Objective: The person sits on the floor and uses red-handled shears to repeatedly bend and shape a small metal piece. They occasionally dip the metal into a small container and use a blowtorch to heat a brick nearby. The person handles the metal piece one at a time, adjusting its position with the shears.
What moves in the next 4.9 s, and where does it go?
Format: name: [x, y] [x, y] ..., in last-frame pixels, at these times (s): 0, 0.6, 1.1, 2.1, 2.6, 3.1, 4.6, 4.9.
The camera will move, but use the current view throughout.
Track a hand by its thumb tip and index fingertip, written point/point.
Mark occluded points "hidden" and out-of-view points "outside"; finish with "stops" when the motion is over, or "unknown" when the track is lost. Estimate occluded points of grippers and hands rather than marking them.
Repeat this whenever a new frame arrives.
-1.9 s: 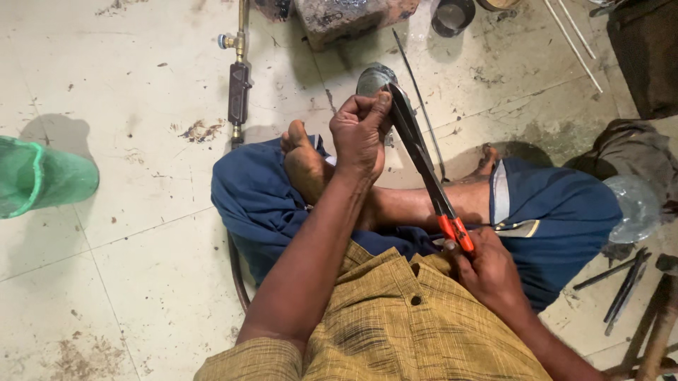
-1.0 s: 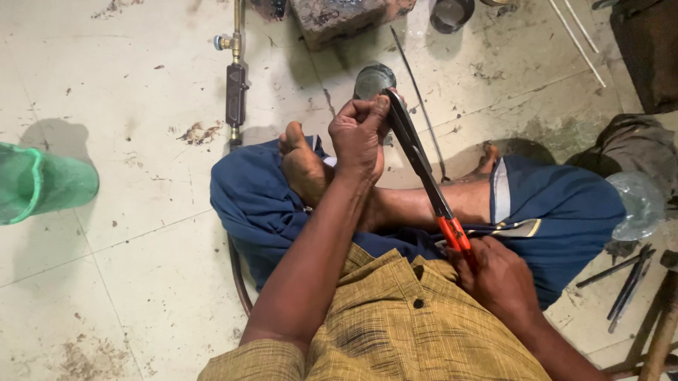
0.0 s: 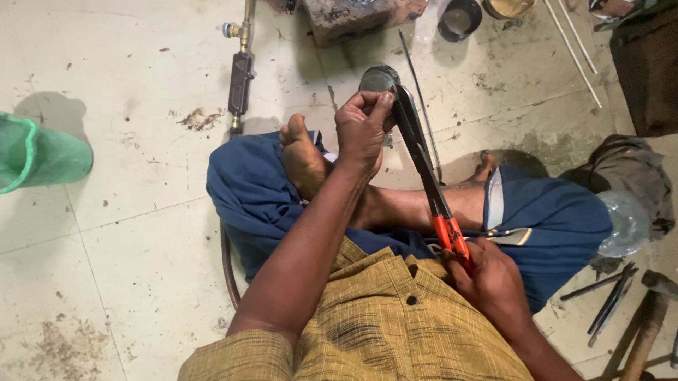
right hand: [451, 259]/[453, 248] [444, 254]/[439, 253] [440, 253]/[436, 245] [452, 261]/[451, 247] [442, 251]/[437, 242] [435, 244]/[439, 238] [440, 255]/[441, 238] [443, 258]/[447, 246]

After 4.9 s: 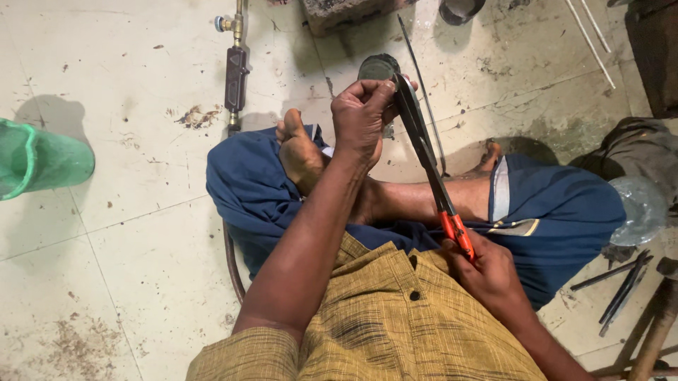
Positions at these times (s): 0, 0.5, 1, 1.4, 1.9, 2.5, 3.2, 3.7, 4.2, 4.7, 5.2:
red-handled shears: [436, 185] [440, 184] [434, 183] [434, 185] [441, 186] [432, 184] [432, 186] [478, 193] [503, 198] [500, 200] [498, 200]
small metal piece: [392, 79] [390, 81] [394, 79] [393, 79] [397, 78] [393, 79] [392, 82] [376, 95] [366, 92] hidden hidden
left hand: [390, 83]/[390, 85] [384, 82]/[383, 85] [393, 81]/[392, 88] [392, 81]/[391, 85] [394, 83]/[393, 87] [391, 83]/[391, 89] [391, 86]/[389, 92] [368, 88]/[362, 93] [364, 70]/[356, 70] [384, 66]/[386, 69] [388, 65]/[392, 66]
right hand: [449, 250]/[452, 237] [458, 250]/[460, 241] [442, 240]/[437, 232] [437, 238]/[439, 231] [454, 249]/[454, 243] [440, 243]/[441, 232] [439, 238]/[438, 229] [472, 244]/[474, 254] [490, 240]/[479, 237] stops

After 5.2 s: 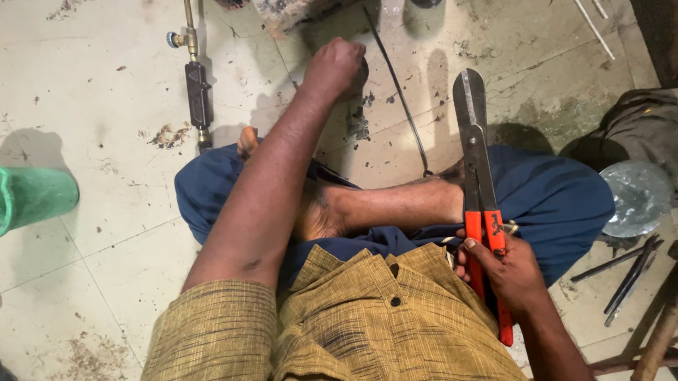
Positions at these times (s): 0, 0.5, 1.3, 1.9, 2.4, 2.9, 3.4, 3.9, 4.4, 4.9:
red-handled shears: [480, 193] [481, 193] [483, 193] [481, 194] [478, 204] [471, 216] [471, 200] [529, 259] [477, 241] [477, 241]
blowtorch with hose: [198, 94] [198, 94] [198, 94] [198, 94] [198, 94] [198, 94] [198, 94] [226, 76] [223, 76] [259, 92]
left hand: [356, 56]/[360, 57] [363, 48]/[358, 48] [368, 86]/[376, 85] [368, 117]/[367, 120] [372, 113]/[371, 112] [365, 101]/[371, 101] [320, 65]/[315, 56] [259, 68]/[209, 66] [249, 94]/[233, 92] [281, 107]/[278, 97]
right hand: [469, 240]/[461, 237] [470, 240]/[461, 236] [472, 240]/[463, 235] [471, 244]/[465, 236] [487, 268]/[509, 223] [479, 252]/[474, 238] [490, 233]/[485, 217] [550, 294]/[553, 255] [441, 184]/[430, 142] [246, 30]/[263, 17]

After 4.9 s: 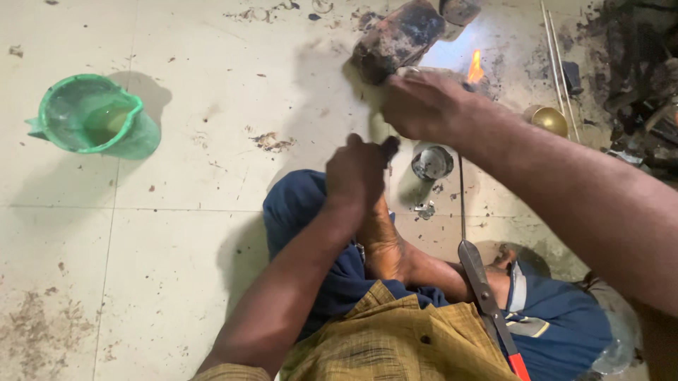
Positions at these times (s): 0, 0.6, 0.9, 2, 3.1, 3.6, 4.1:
blowtorch with hose: [388, 149] [419, 159] [403, 145] hidden hidden hidden hidden
left hand: [382, 166]/[383, 157] [403, 163]/[395, 163] [384, 140]/[373, 141] [387, 160]/[360, 119] [572, 197]/[553, 168] [552, 187]/[532, 169] [535, 176]/[521, 163]
right hand: [390, 105]/[401, 102] [431, 129]/[470, 128] [416, 105]/[448, 131] outside outside outside outside

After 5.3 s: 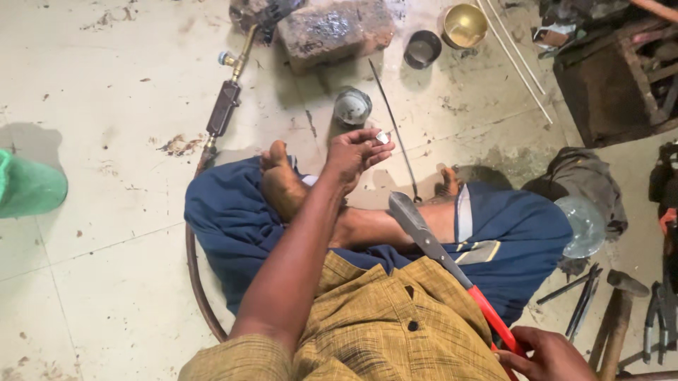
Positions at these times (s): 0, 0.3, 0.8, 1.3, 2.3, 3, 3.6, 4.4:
red-handled shears: [461, 277] [457, 289] [465, 220] [453, 203] [434, 222] [428, 233] [432, 229] [433, 237]
small metal piece: [382, 138] [367, 135] [391, 139] [392, 123] [404, 115] [396, 121] [396, 122] [397, 129]
left hand: [378, 135]/[384, 125] [383, 141]/[384, 129] [389, 135]/[391, 132] [386, 121]/[390, 121] [397, 114]/[391, 122] [390, 124]/[389, 129] [392, 124]/[390, 128] [392, 132]/[390, 134]
right hand: [499, 354]/[506, 343] [477, 370]/[480, 368] [470, 298]/[471, 272] [462, 282]/[456, 261] [441, 293]/[443, 273] [439, 294]/[431, 274] [442, 286]/[441, 269] [444, 294]/[439, 286]

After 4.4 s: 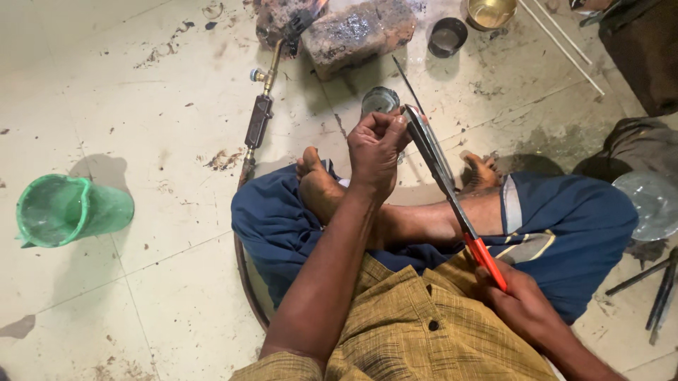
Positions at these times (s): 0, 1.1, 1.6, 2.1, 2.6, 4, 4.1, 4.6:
red-handled shears: [463, 220] [466, 222] [459, 226] [459, 207] [518, 37] [439, 196] [438, 196] [437, 206]
small metal piece: [405, 113] [406, 118] [401, 124] [405, 94] hidden [361, 87] [363, 88] [368, 98]
left hand: [400, 118]/[398, 120] [400, 122]/[400, 125] [400, 128]/[402, 126] [405, 95]/[401, 101] unknown
right hand: [481, 280]/[475, 271] [493, 284]/[486, 252] [467, 267]/[464, 248] [480, 283]/[480, 267] [600, 182]/[620, 172] [479, 278]/[470, 263] [474, 277]/[463, 269] [466, 276]/[463, 267]

